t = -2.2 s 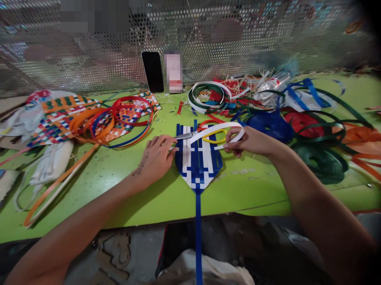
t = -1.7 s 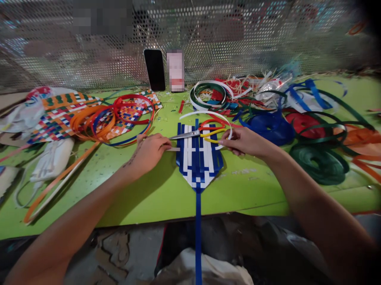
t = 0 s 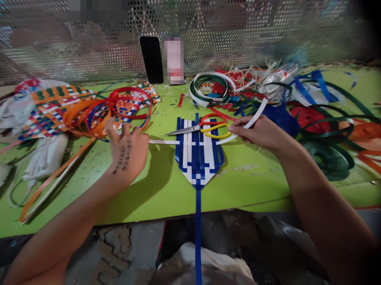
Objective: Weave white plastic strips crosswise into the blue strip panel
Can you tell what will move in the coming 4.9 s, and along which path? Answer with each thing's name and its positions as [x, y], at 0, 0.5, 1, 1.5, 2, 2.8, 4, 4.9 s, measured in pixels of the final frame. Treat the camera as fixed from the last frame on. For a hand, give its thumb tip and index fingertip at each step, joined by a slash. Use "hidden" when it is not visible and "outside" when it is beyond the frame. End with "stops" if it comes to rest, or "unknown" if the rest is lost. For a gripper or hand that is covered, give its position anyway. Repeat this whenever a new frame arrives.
white plastic strip: [217, 142] [215, 142] [211, 143] [210, 143] [209, 143] [212, 142] [203, 145] [202, 152]
left hand: [139, 141]/[149, 146] [139, 139]/[147, 144] [148, 142]/[156, 145] [149, 141]/[158, 143] [151, 142]/[160, 143] [180, 145]/[185, 138] [202, 161]/[187, 144] [202, 175]/[189, 150]
right hand: [226, 129]/[231, 134] [230, 133]/[234, 133] [235, 133]/[237, 134] [240, 134]/[240, 134] [243, 133]/[242, 133] [254, 118]/[259, 110] [213, 158]/[217, 146] [216, 169]/[217, 154]

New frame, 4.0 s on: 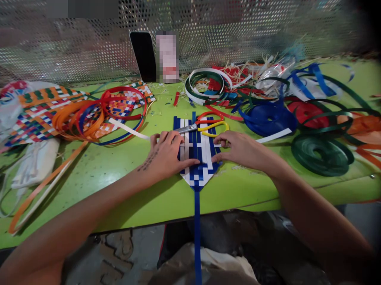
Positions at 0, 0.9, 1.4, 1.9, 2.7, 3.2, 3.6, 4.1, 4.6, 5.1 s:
white plastic strip: [201, 145] [199, 152] [200, 157] stops
left hand: [200, 162]/[184, 144] [200, 176]/[186, 151] [198, 175]/[186, 155] [199, 174]/[185, 159] [199, 185]/[186, 161] [198, 185]/[188, 166] [199, 182]/[188, 166] [193, 174]/[188, 160] [193, 173]/[188, 159] [194, 175]/[184, 159]
right hand: [211, 157]/[215, 145] [214, 169]/[216, 153] [214, 167]/[217, 157] [215, 165]/[218, 161] [206, 175]/[208, 166] [208, 172]/[206, 167] [209, 172]/[212, 166] [220, 164]/[220, 157] [215, 166]/[218, 160] [216, 166]/[218, 161]

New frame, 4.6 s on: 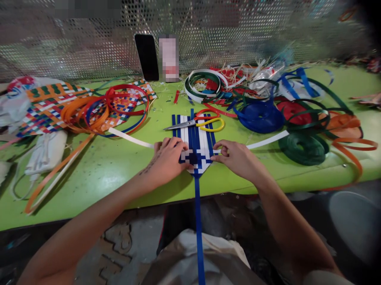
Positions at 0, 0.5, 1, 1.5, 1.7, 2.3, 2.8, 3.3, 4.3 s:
left hand: [191, 163]/[187, 151] [192, 165]/[184, 151] [192, 163]/[185, 154] [190, 163]/[186, 153] [189, 163]/[185, 153] [191, 165]/[183, 143] [192, 165]/[181, 129] [181, 149]/[184, 143] [180, 154]/[185, 147]
right hand: [211, 157]/[214, 152] [212, 157]/[214, 152] [213, 156]/[215, 154] [215, 157]/[213, 156] [209, 161]/[212, 157] stops

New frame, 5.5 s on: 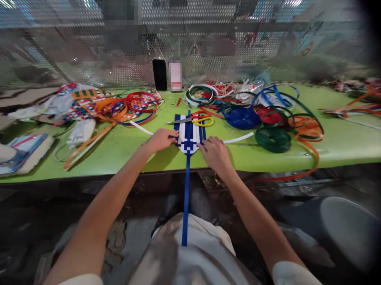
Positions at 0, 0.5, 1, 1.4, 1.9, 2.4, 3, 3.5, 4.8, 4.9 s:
left hand: [177, 142]/[181, 137] [183, 146]/[181, 139] [189, 147]/[181, 140] [189, 148]/[182, 140] [187, 145]/[182, 141] [188, 145]/[183, 141] [192, 147]/[192, 143] [197, 149]/[201, 143] [198, 147]/[202, 139] [199, 147]/[203, 140]
right hand: [199, 144]/[201, 145] [201, 141]/[200, 140] [198, 145]/[199, 141] [198, 144]/[199, 141] [196, 142]/[198, 142] [196, 146]/[196, 145] [198, 145]/[196, 145] [230, 133]/[221, 131] [207, 141]/[200, 139] [207, 141]/[200, 139]

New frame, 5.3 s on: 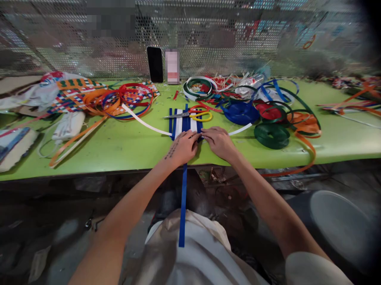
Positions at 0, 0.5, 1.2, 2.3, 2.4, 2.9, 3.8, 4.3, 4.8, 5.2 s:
left hand: [196, 143]/[202, 134] [197, 144]/[203, 136] [184, 133]/[193, 130] [174, 129]/[177, 125] [174, 129]/[178, 128] [174, 130]/[177, 129] [173, 130]/[178, 123] [172, 131]/[180, 127] [172, 131]/[180, 127] [174, 129]/[176, 127]
right hand: [205, 137]/[198, 135] [202, 132]/[197, 129] [200, 132]/[197, 129] [199, 122]/[196, 124] [199, 120]/[195, 118] [198, 120]/[195, 125] [197, 120]/[195, 121] [196, 119]/[195, 118] [196, 121]/[192, 121] [203, 114]/[198, 114]

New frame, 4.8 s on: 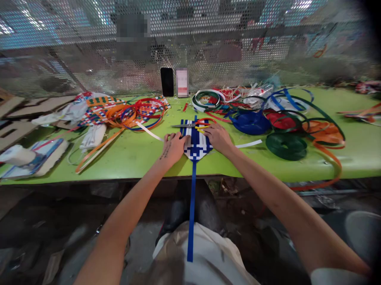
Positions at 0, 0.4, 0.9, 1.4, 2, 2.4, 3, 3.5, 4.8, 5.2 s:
left hand: [182, 141]/[189, 137] [183, 140]/[186, 138] [181, 148]/[182, 144] [180, 150]/[183, 146] [191, 151]/[184, 141] [194, 151]/[189, 147] [193, 151]/[187, 147] [193, 150]/[190, 149] [211, 154]/[211, 150] [210, 155]/[212, 149]
right hand: [205, 131]/[201, 132] [212, 125]/[206, 125] [208, 149]/[204, 147] [211, 149]/[207, 147] [208, 147]/[208, 145] [204, 150]/[205, 147] [204, 150]/[205, 147] [205, 151]/[204, 149] [221, 150]/[222, 144] [213, 144]/[215, 144]

